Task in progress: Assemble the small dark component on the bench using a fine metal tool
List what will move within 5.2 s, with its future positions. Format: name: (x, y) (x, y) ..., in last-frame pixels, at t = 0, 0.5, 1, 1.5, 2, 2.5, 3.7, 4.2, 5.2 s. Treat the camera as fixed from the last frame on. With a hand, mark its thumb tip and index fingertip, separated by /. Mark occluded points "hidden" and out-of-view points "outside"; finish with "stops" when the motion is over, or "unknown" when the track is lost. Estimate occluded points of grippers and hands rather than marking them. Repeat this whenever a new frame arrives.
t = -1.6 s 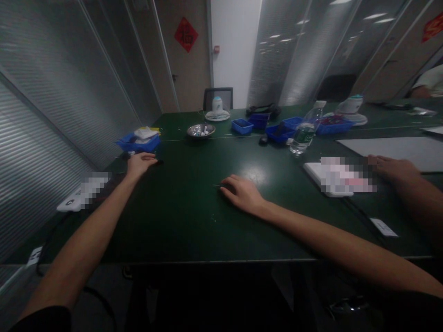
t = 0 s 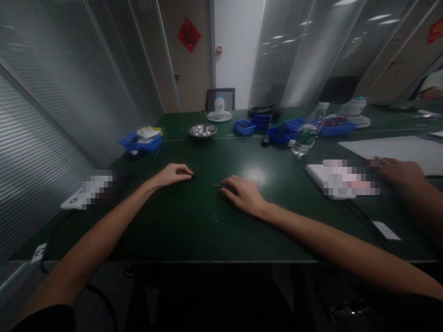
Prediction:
small black component: (193, 176) (211, 188) (214, 190) (211, 188) (208, 181) (161, 163) stops
left hand: (190, 178)/(192, 175) (209, 189)/(213, 186) (211, 190)/(216, 189) (211, 194)/(219, 175) (203, 183)/(209, 178) (157, 165)/(161, 160) (158, 158)/(159, 155) (162, 160)/(162, 158) (161, 162)/(161, 160)

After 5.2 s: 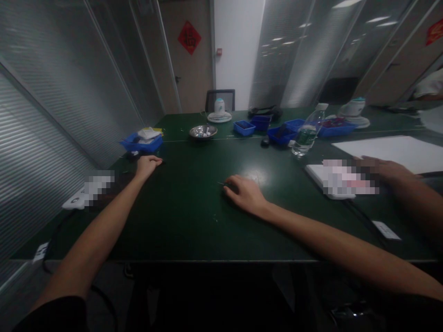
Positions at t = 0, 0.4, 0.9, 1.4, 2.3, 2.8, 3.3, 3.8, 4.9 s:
small black component: (163, 162) (163, 162) (178, 166) (210, 186) (215, 191) (214, 188) (198, 173) (156, 164) (155, 163)
left hand: (161, 163)/(162, 161) (160, 162)/(161, 161) (178, 168)/(181, 167) (208, 186)/(212, 183) (213, 193)/(220, 188) (212, 189)/(218, 184) (194, 176)/(200, 172) (158, 164)/(159, 160) (121, 197)/(88, 192)

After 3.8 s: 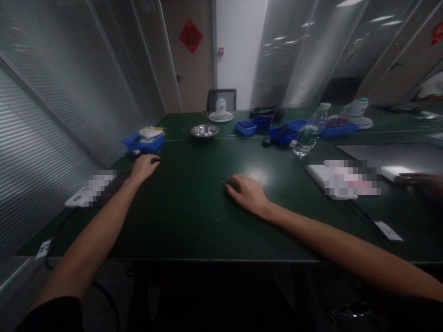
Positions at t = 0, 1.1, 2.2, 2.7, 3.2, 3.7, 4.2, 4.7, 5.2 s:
black smartphone: (113, 189) (115, 187) (85, 188) (83, 191) (85, 190) stops
left hand: (160, 163)/(160, 159) (122, 195)/(90, 190) (88, 193)/(64, 193) (89, 195)/(63, 192) unknown

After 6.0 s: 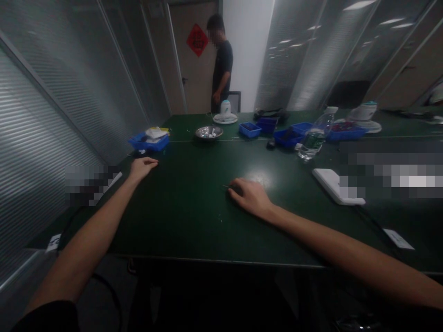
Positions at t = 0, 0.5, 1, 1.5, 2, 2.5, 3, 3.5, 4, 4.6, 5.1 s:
small black component: (157, 165) (157, 165) (158, 165) (158, 164) (211, 188) (215, 190) (218, 195) (212, 193) (204, 178) (164, 165) (166, 165)
left hand: (157, 165)/(157, 162) (156, 166)/(155, 162) (156, 166)/(156, 163) (159, 164)/(159, 163) (207, 189)/(212, 185) (212, 191)/(217, 188) (214, 196)/(222, 194) (211, 196)/(217, 187) (200, 180)/(205, 175) (158, 167)/(165, 161) (159, 164)/(160, 162)
right hand: (231, 191)/(231, 188) (231, 191)/(231, 188) (231, 191)/(231, 187) (231, 192)/(230, 188) (229, 194)/(227, 189) (228, 196)/(226, 190) (226, 200)/(223, 194) (230, 192)/(230, 188) stops

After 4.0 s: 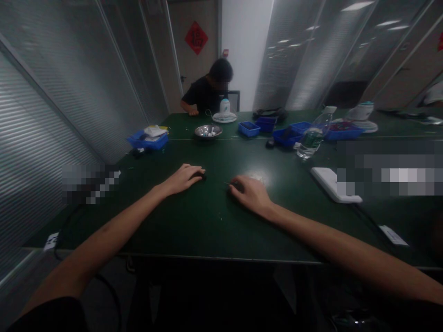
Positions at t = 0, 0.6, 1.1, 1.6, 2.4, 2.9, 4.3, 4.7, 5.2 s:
small black component: (204, 176) (164, 164) (165, 163) (165, 163) (166, 163) (167, 165) (216, 191) (218, 194) (219, 194)
fine metal tool: (228, 184) (228, 185) (227, 185) (227, 185) (226, 186) (226, 186) (222, 191) stops
left hand: (199, 178)/(204, 174) (158, 166)/(164, 160) (158, 162)/(159, 161) (163, 162)/(164, 159) (164, 163)/(164, 161) (167, 166)/(167, 165) (214, 192)/(218, 190) (216, 195)/(220, 189) (218, 199)/(225, 188)
right hand: (232, 188)/(232, 185) (231, 189)/(231, 185) (231, 189)/(231, 186) (231, 189)/(231, 186) (231, 190)/(230, 187) (231, 190)/(230, 187) (227, 197)/(224, 192) stops

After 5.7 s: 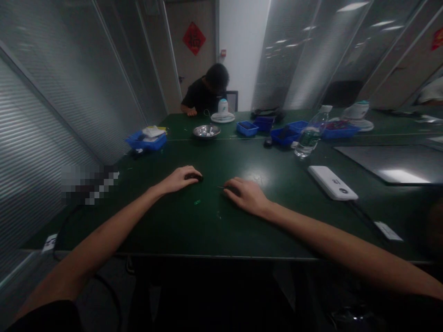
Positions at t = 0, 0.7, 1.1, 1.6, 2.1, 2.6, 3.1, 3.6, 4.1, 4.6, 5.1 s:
small black component: (201, 179) (171, 164) (171, 164) (171, 164) (171, 164) (172, 163) (163, 162) (162, 162) (163, 162) (163, 163) (209, 187)
left hand: (196, 181)/(201, 177) (204, 197)/(206, 190) (190, 184)/(190, 179) (169, 163)/(168, 161) (169, 163)/(168, 159) (172, 164)/(172, 160) (161, 163)/(162, 159) (162, 162)/(162, 158) (163, 162)/(162, 159) (165, 164)/(163, 162) (205, 187)/(208, 184)

